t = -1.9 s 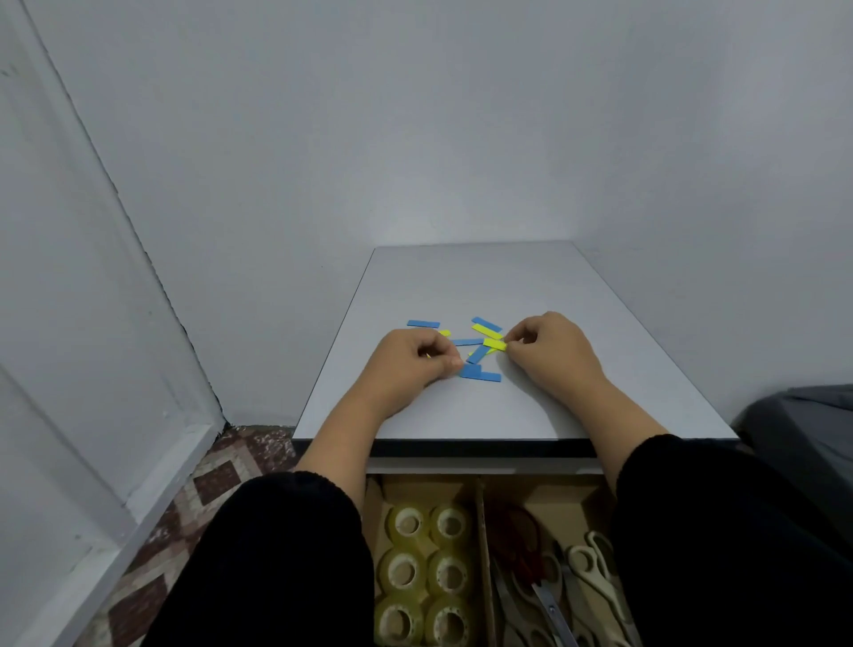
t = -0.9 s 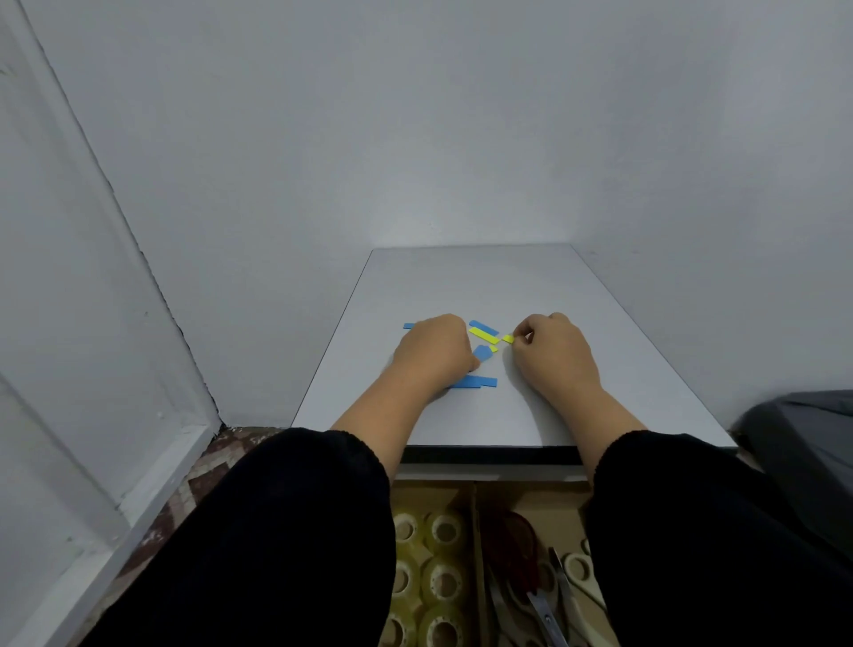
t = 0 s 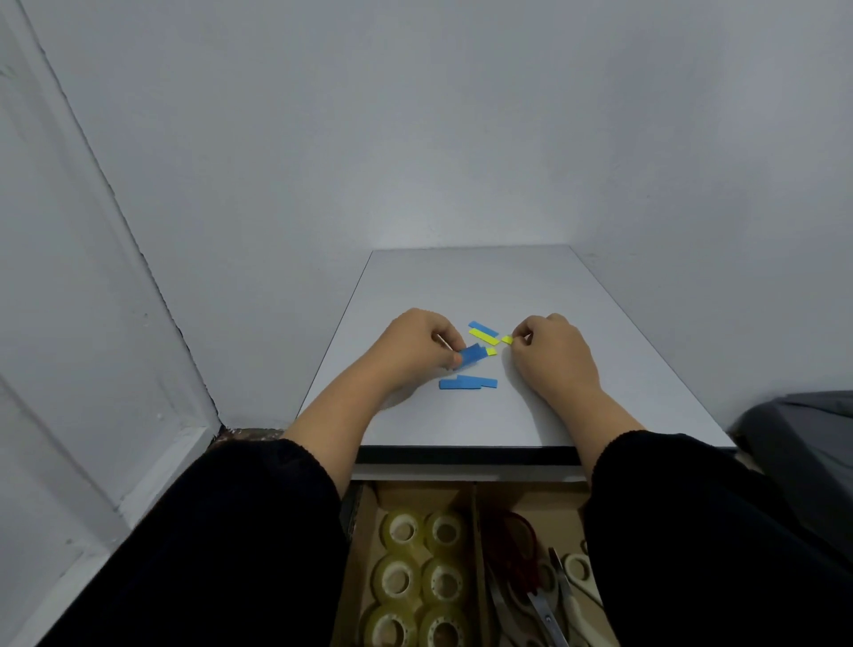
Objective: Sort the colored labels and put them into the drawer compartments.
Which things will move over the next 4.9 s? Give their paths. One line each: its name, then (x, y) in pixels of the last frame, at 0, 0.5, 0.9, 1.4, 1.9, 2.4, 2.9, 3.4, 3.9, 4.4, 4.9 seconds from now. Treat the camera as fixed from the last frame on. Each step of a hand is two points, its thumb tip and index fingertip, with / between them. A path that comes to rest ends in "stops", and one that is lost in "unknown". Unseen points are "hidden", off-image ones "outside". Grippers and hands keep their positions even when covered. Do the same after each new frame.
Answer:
blue label strip: (419, 328) (424, 328) (437, 334) (460, 370) (462, 373) (458, 361) (451, 358) (444, 363) stops
blue label strip: (484, 328) (484, 328) (484, 328) (481, 327) (495, 320) (500, 311) (500, 314) (504, 304) (458, 388) stops
blue label strip: (471, 352) (460, 372) (460, 372) hidden hidden hidden hidden hidden hidden hidden hidden
blue label strip: (475, 358) (450, 377) (450, 377) hidden hidden hidden hidden hidden hidden hidden hidden
left hand: (454, 359)/(462, 352) (411, 323)/(420, 321) (432, 337)/(432, 333) (463, 369)/(460, 358) (463, 373)/(468, 364) (451, 358)/(461, 354) (448, 355)/(456, 349) (452, 360)/(459, 357) (453, 355)/(459, 347) (454, 356)/(462, 355) (454, 359)/(457, 361)
right hand: (528, 330)/(519, 331) (528, 330)/(518, 332) (524, 328)/(519, 332) (494, 322)/(495, 324) (498, 325)/(496, 329) (522, 305)/(511, 308) (500, 311)/(502, 314) (507, 295)/(509, 304) (461, 391)/(462, 377) (465, 388)/(473, 383) (467, 387)/(475, 385)

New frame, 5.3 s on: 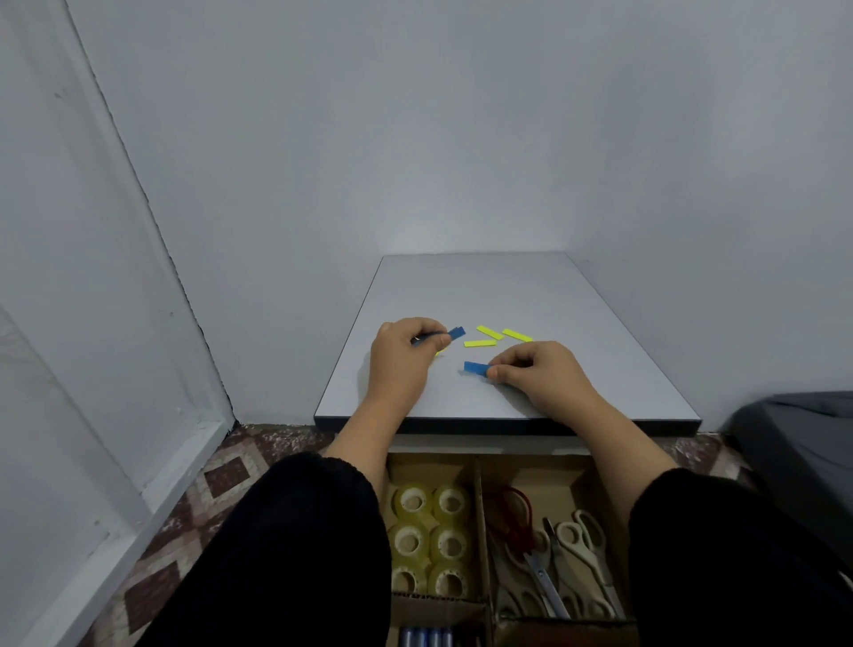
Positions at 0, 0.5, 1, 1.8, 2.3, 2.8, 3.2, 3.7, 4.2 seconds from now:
blue label strip: (450, 335) (498, 524) (514, 581) hidden hidden hidden hidden hidden hidden
blue label strip: (477, 368) (595, 567) outside hidden hidden hidden hidden hidden hidden
left hand: (446, 334)/(449, 331) (490, 525)/(499, 528) (504, 585)/(511, 584) outside outside outside (533, 641)/(559, 642) (536, 634)/(558, 641) (539, 636)/(558, 641)
right hand: (487, 368)/(486, 369) (606, 573)/(609, 591) outside (722, 638)/outside outside outside outside outside outside

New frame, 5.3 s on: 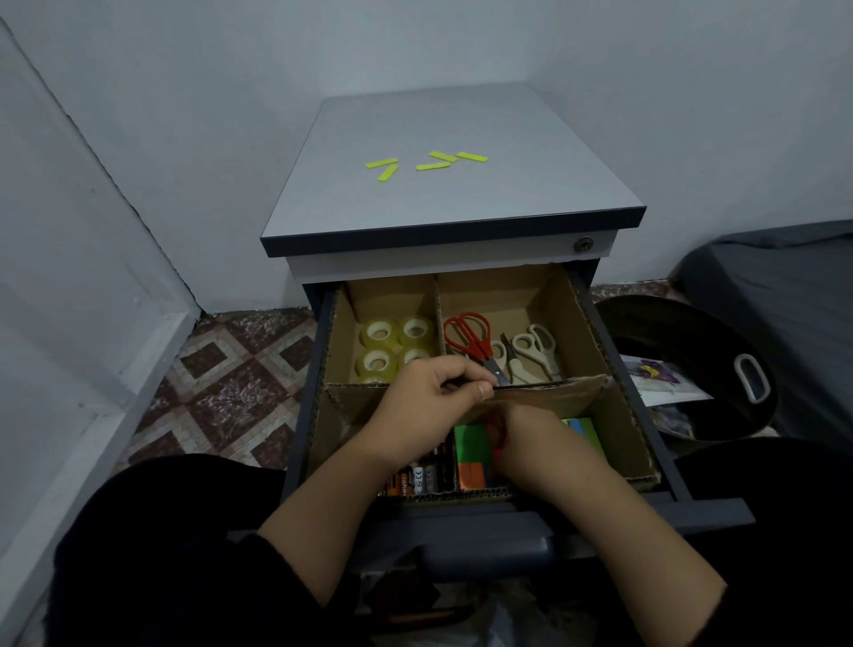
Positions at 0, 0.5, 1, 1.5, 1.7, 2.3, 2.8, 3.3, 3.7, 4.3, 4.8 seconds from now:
right hand: (496, 450)/(486, 431) (498, 463)/(484, 433) (500, 464)/(492, 444) (492, 465)/(487, 441) (575, 430)/(576, 432) (575, 427)/(571, 433) (510, 446)/(501, 455) (500, 473)/(493, 461) (504, 474)/(485, 451) (586, 422)/(581, 422) (577, 425)/(571, 429)

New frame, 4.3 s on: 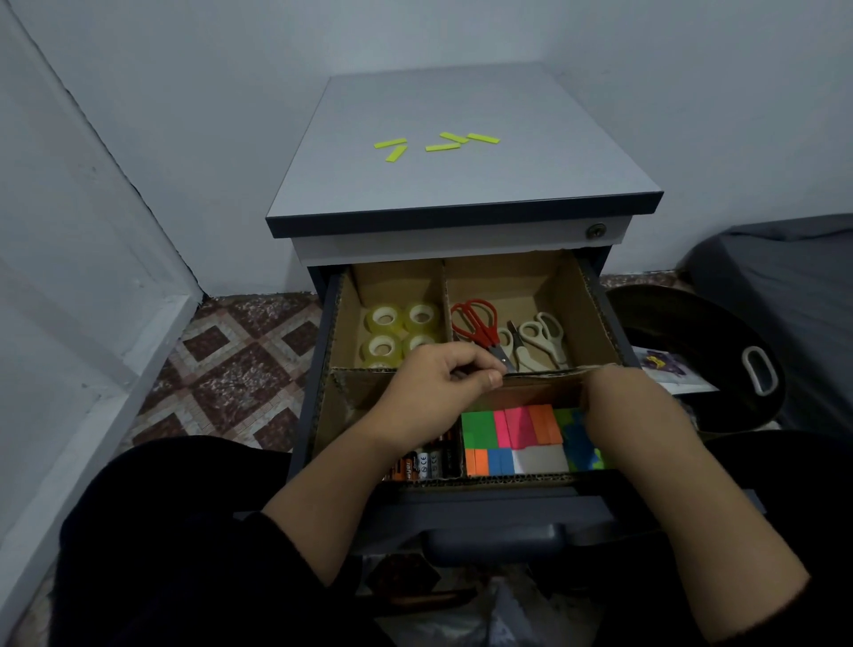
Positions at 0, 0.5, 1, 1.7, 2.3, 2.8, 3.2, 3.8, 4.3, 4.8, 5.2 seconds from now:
right hand: (594, 411)/(589, 411) (585, 414)/(578, 417) (563, 411)/(558, 426) (524, 442)/(514, 447) (527, 447)/(522, 443) (580, 420)/(570, 423) (577, 402)/(570, 415) (501, 442)/(495, 447) (500, 466)/(484, 449) (502, 466)/(482, 449) (590, 429)/(580, 425)

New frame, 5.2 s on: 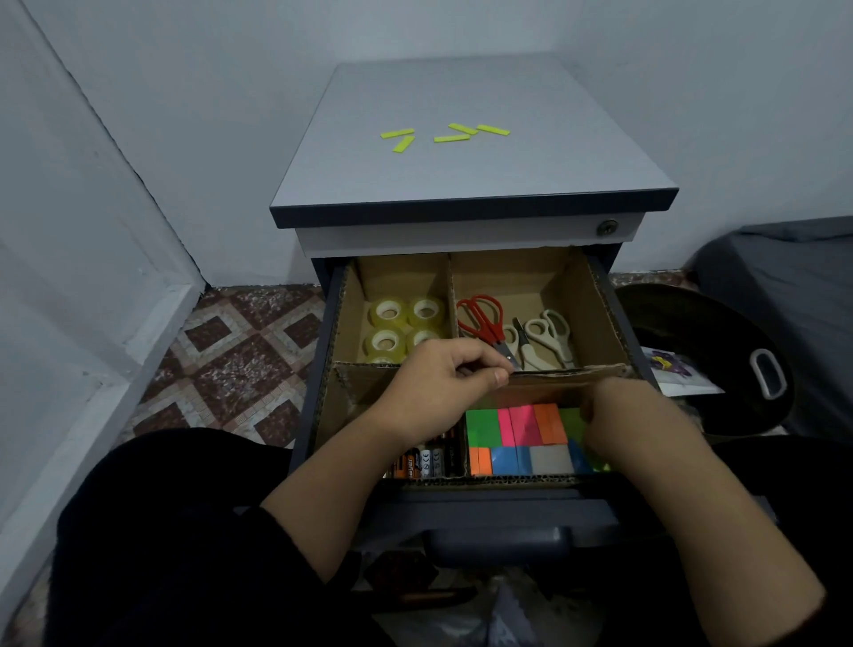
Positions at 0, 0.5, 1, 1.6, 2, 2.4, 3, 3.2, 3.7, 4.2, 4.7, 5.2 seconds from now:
right hand: (596, 430)/(585, 425) (583, 427)/(580, 432) (588, 424)/(588, 430) (573, 416)/(585, 427) (515, 458)/(506, 441) (510, 463)/(506, 437) (594, 418)/(585, 418) (585, 423)/(577, 427) (591, 420)/(589, 427) (521, 440)/(521, 442) (519, 458)/(511, 445) (518, 464)/(508, 444)

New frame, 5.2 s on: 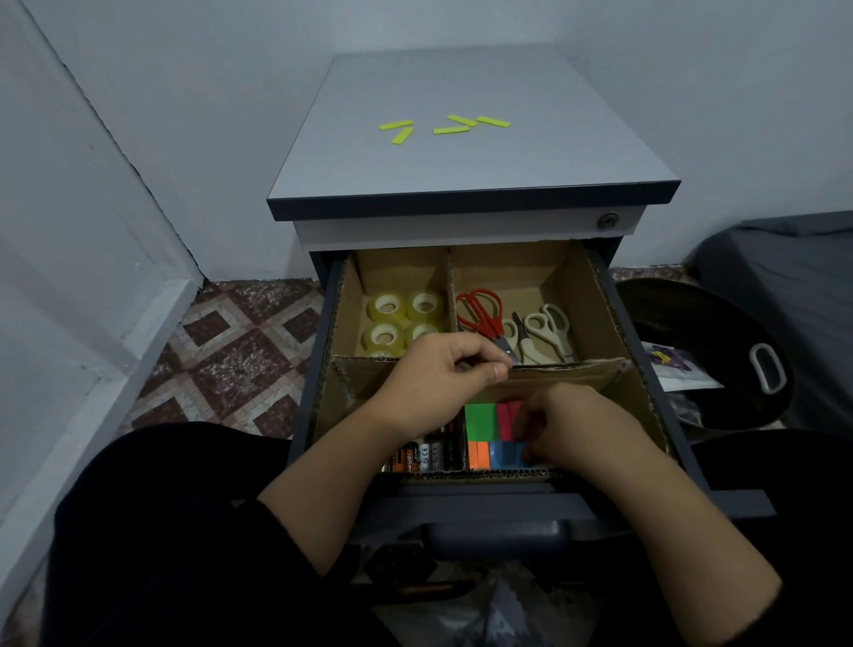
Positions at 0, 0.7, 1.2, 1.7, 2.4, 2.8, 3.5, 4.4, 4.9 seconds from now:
left hand: (503, 367)/(518, 365) (502, 367)/(516, 365) (502, 367)/(515, 364) (503, 367)/(517, 365) (503, 367)/(518, 365) (502, 368)/(516, 365) (499, 366)/(512, 364) (399, 159)/(395, 137) (384, 118)/(387, 129)
right hand: (517, 458)/(507, 438) (532, 443)/(512, 440) (532, 447)/(509, 440) (536, 443)/(508, 431) (523, 420)/(497, 404) (518, 430)/(494, 437) (512, 426)/(492, 427) (510, 155)/(500, 155) (499, 112)/(499, 111)

